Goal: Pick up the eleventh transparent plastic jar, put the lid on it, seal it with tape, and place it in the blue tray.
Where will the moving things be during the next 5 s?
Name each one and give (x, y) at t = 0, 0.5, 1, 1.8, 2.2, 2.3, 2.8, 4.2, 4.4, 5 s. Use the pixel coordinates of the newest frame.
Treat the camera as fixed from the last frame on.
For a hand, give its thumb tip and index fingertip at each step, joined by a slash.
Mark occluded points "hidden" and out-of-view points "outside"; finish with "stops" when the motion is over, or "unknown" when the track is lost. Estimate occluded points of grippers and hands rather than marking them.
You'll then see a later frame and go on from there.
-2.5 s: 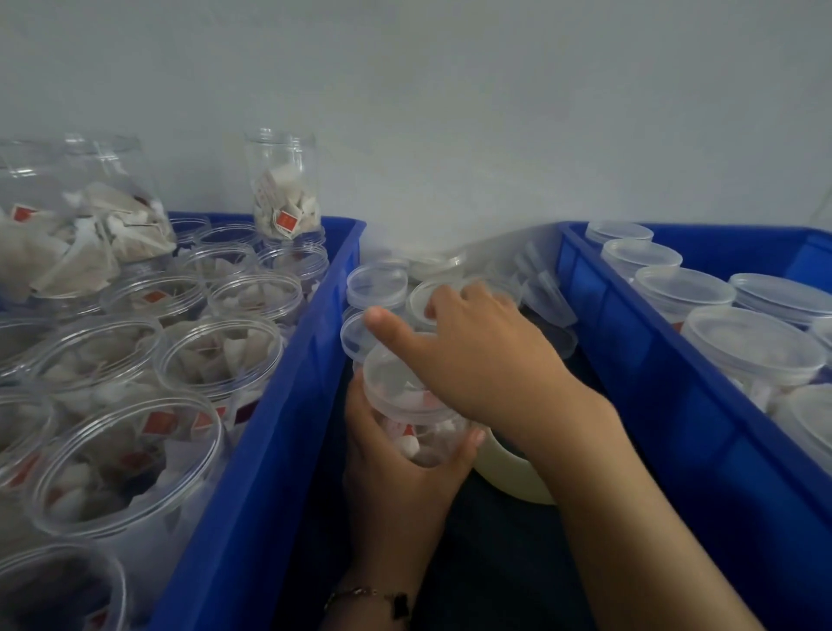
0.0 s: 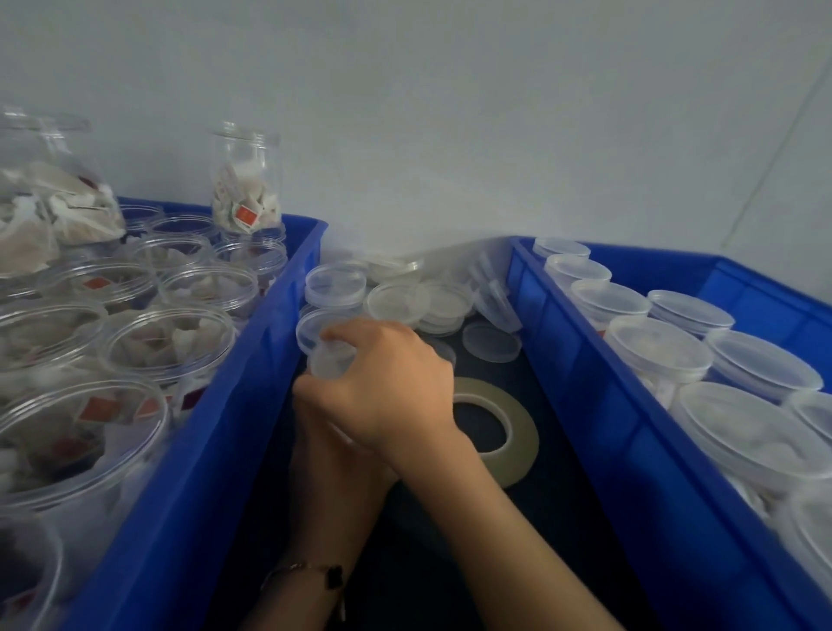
roll of clear yellowish tape: (484, 429) (472, 423) (473, 426) (456, 439) (447, 443) (446, 439) (474, 419) (465, 374) (458, 371) (456, 375)
right hand: (299, 375)/(316, 334) (398, 483)/(428, 416) (460, 434)/(445, 401) (450, 452)/(434, 430) (431, 453)/(425, 406) (423, 458)/(426, 396) (468, 432)/(496, 369) (463, 396)/(480, 363) (462, 406)/(468, 373) (459, 406)/(463, 375)

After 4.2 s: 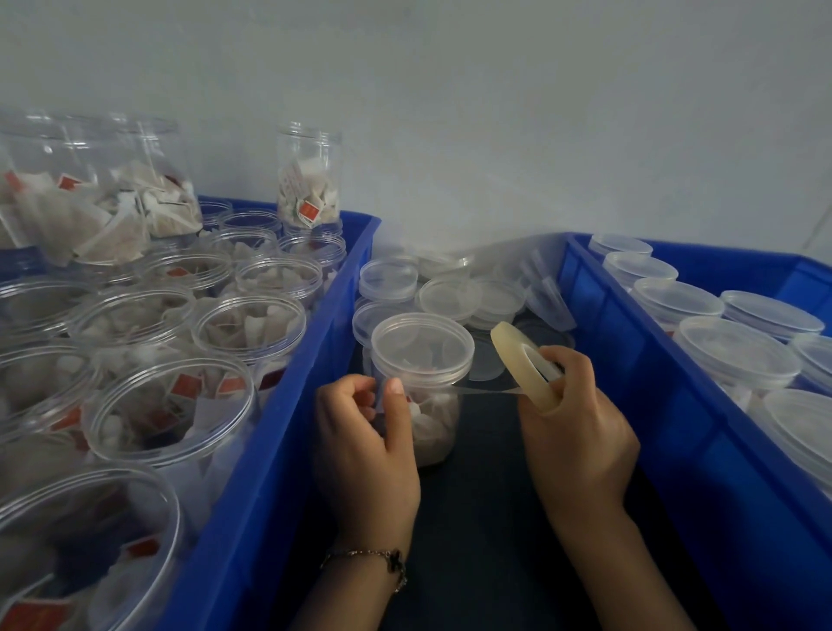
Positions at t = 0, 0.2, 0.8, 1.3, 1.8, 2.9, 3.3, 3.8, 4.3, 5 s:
clear plastic jar of tea bags: (422, 410) (422, 410) (422, 410) (425, 404) (447, 408) (461, 442) (494, 466) (511, 474) (492, 455) (426, 419)
translucent round lid: (422, 345) (422, 345) (422, 345) (423, 345) (447, 348) (458, 361) (495, 369) (511, 384) (497, 373) (414, 352)
roll of clear yellowish tape: (526, 368) (520, 365) (516, 369) (514, 371) (523, 370) (540, 371) (545, 367) (527, 366) (528, 378) (523, 391)
left hand: (397, 379)/(377, 383) (395, 375)/(390, 384) (349, 380)/(364, 380) (404, 371)/(391, 333) (462, 384)/(411, 331) (513, 458)/(435, 385) (506, 463)/(477, 437) (521, 495)/(497, 412) (478, 422)/(428, 331) (471, 414)/(388, 339)
right hand: (522, 391)/(541, 358) (520, 401)/(529, 368) (518, 401)/(523, 370) (510, 402)/(518, 375) (518, 388)/(525, 366) (546, 379)/(549, 357) (558, 390)/(558, 377) (538, 399)/(536, 379) (513, 437)/(516, 387) (505, 408)/(502, 343)

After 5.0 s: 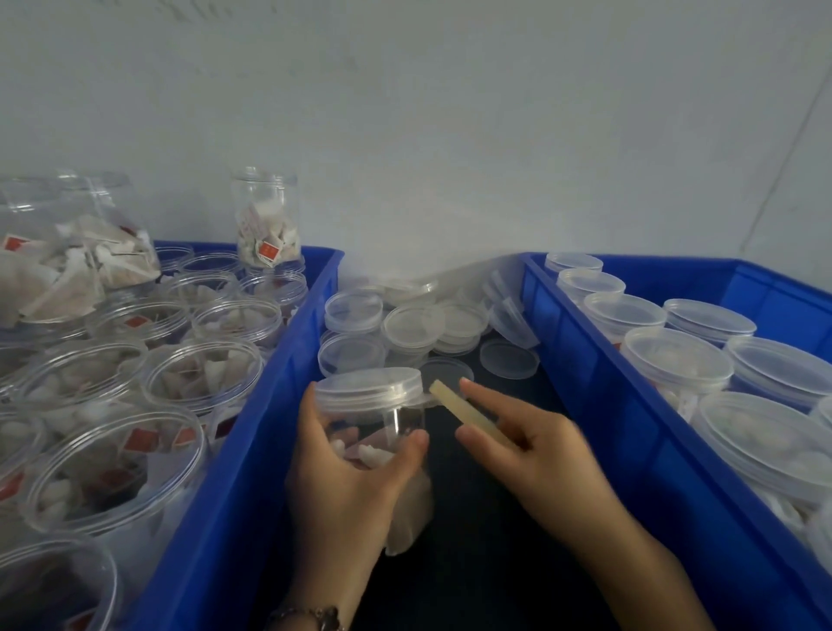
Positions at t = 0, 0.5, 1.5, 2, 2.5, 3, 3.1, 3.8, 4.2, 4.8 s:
clear plastic jar of tea bags: (378, 455) (366, 453) (423, 490) (386, 482) (380, 465) (377, 468) (376, 467) (373, 454) (370, 451) (367, 445)
translucent round lid: (369, 386) (362, 383) (411, 390) (379, 411) (375, 405) (375, 407) (372, 407) (369, 407) (364, 403) (360, 399)
roll of clear yellowish tape: (473, 418) (511, 395) (462, 366) (463, 428) (468, 448) (527, 382) (522, 380) (486, 375) (475, 374) (471, 383)
left hand: (427, 444)/(346, 375) (429, 443)/(323, 366) (372, 470)/(456, 419) (363, 401)/(343, 391) (437, 454)/(348, 380) (435, 462)/(353, 394) (433, 456)/(345, 388) (437, 441)/(346, 391) (429, 429)/(339, 386) (427, 424)/(337, 387)
right hand: (455, 437)/(452, 371) (484, 415)/(473, 345) (467, 374)/(451, 355) (415, 449)/(426, 402) (435, 495)/(429, 389) (476, 437)/(478, 340) (468, 428)/(474, 339) (422, 395)/(434, 337) (418, 372)/(428, 327) (421, 361)/(431, 367)

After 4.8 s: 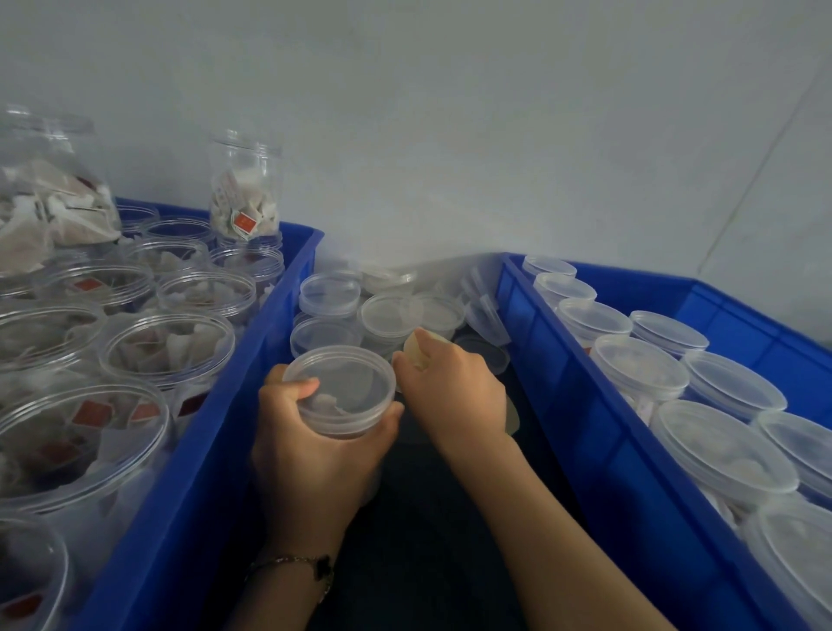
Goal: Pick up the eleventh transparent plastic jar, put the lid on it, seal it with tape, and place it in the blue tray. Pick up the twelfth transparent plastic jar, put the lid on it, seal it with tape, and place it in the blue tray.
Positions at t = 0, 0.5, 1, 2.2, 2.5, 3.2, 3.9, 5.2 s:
clear plastic jar of tea bags: (343, 432) (359, 454) (357, 455) (359, 460) (385, 426) (678, 202) (616, 321) (622, 314)
translucent round lid: (339, 385) (360, 407) (355, 402) (361, 405) (387, 372) (704, 134) (621, 289) (626, 298)
roll of clear yellowish tape: (449, 377) (453, 372) (481, 435) (493, 449) stops
left hand: (404, 415)/(316, 371) (424, 437)/(333, 383) (420, 437)/(330, 380) (423, 436)/(325, 374) (400, 371)/(349, 331) (723, 171)/(675, 119) (632, 302)/(627, 291) (229, 195)/(192, 167)
right hand: (400, 351)/(409, 358) (421, 351)/(428, 364) (405, 434)/(426, 411) (409, 412)/(378, 393) (340, 407)/(415, 330) (682, 147)/(712, 117) (626, 291)/(637, 294) (335, 208)/(339, 199)

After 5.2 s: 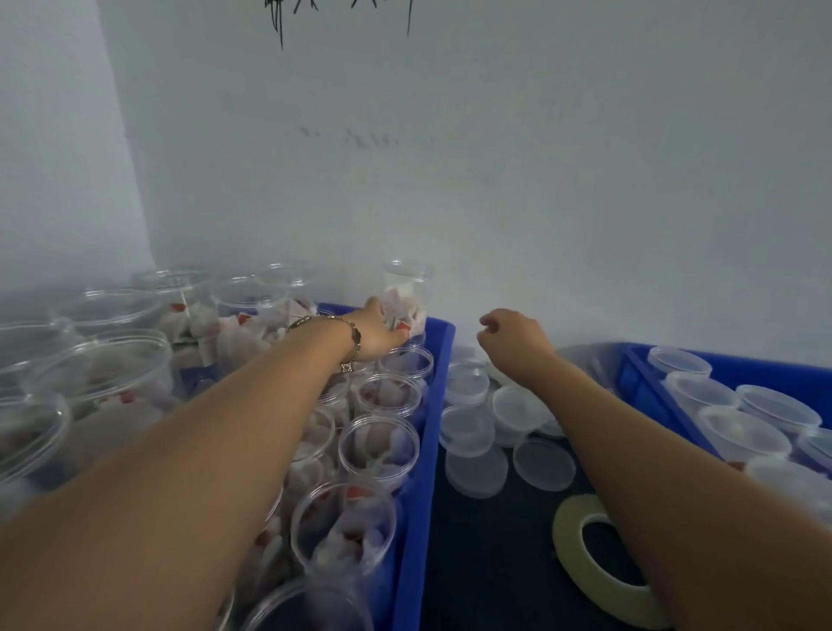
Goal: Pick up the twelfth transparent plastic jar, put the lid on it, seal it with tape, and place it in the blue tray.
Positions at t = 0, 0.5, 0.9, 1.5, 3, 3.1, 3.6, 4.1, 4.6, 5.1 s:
clear plastic jar of tea bags: (406, 301) (396, 295) (402, 296) (507, 380) (499, 494) (500, 496) (530, 508) (531, 512) stops
translucent round lid: (520, 407) hidden hidden hidden (528, 410) (555, 397) (552, 466) (531, 478) stops
left hand: (410, 328)/(380, 302) (408, 329)/(377, 304) (411, 326)/(405, 322) (514, 391)/(473, 374) (553, 526)/(460, 471) (555, 526)/(460, 471) (588, 545)/(493, 468) (588, 545)/(512, 482) (585, 542)/(501, 473) (586, 545)/(501, 472)
right hand: (483, 331)/(482, 318) (406, 317)/(428, 306) (402, 306)/(430, 300) (534, 415)/(538, 384) (522, 421)/(521, 419) (598, 400)/(584, 401) (535, 438)/(539, 429) (514, 517)/(482, 444) (499, 466)/(527, 461) (490, 506)/(470, 442)

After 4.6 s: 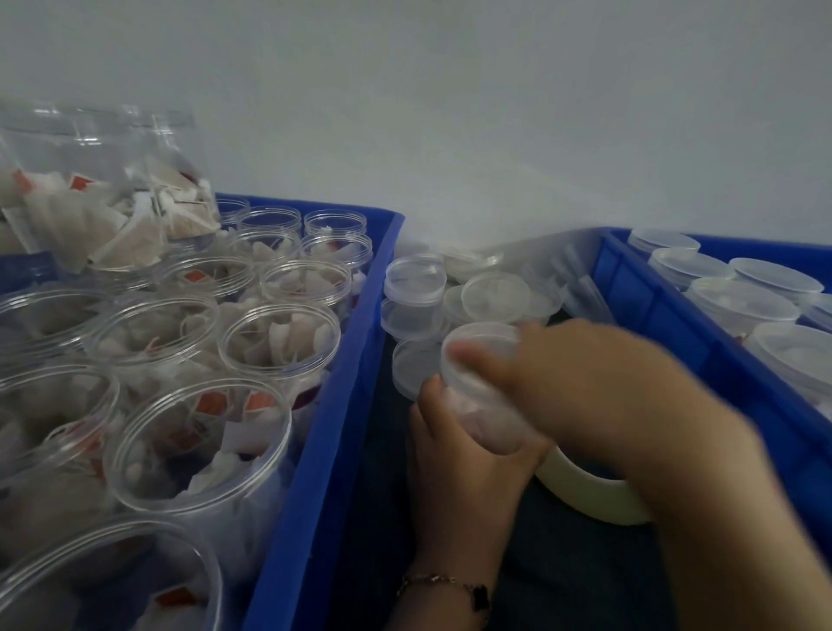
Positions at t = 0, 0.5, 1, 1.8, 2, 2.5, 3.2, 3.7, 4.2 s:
roll of clear yellowish tape: (598, 471) (598, 471) (598, 471) (602, 442) (624, 397) (612, 406) (616, 395) (601, 433) (655, 406)
clear plastic jar of tea bags: (491, 410) (492, 412) (494, 411) (498, 408) (524, 414) stops
left hand: (562, 435)/(456, 365) (562, 440)/(457, 366) (562, 431)/(468, 347) (551, 428)/(422, 343) (552, 406)/(482, 348) (632, 424)/(579, 346) (563, 402)/(565, 404) (469, 374)/(471, 374) (447, 388)/(463, 389)
right hand: (446, 342)/(488, 346) (437, 400)/(413, 326) (427, 388)/(410, 329) (521, 465)/(552, 433) (587, 405)/(601, 397) (579, 453)/(588, 407) (591, 447)/(605, 394) (564, 491)/(577, 375) (620, 431)/(634, 358)

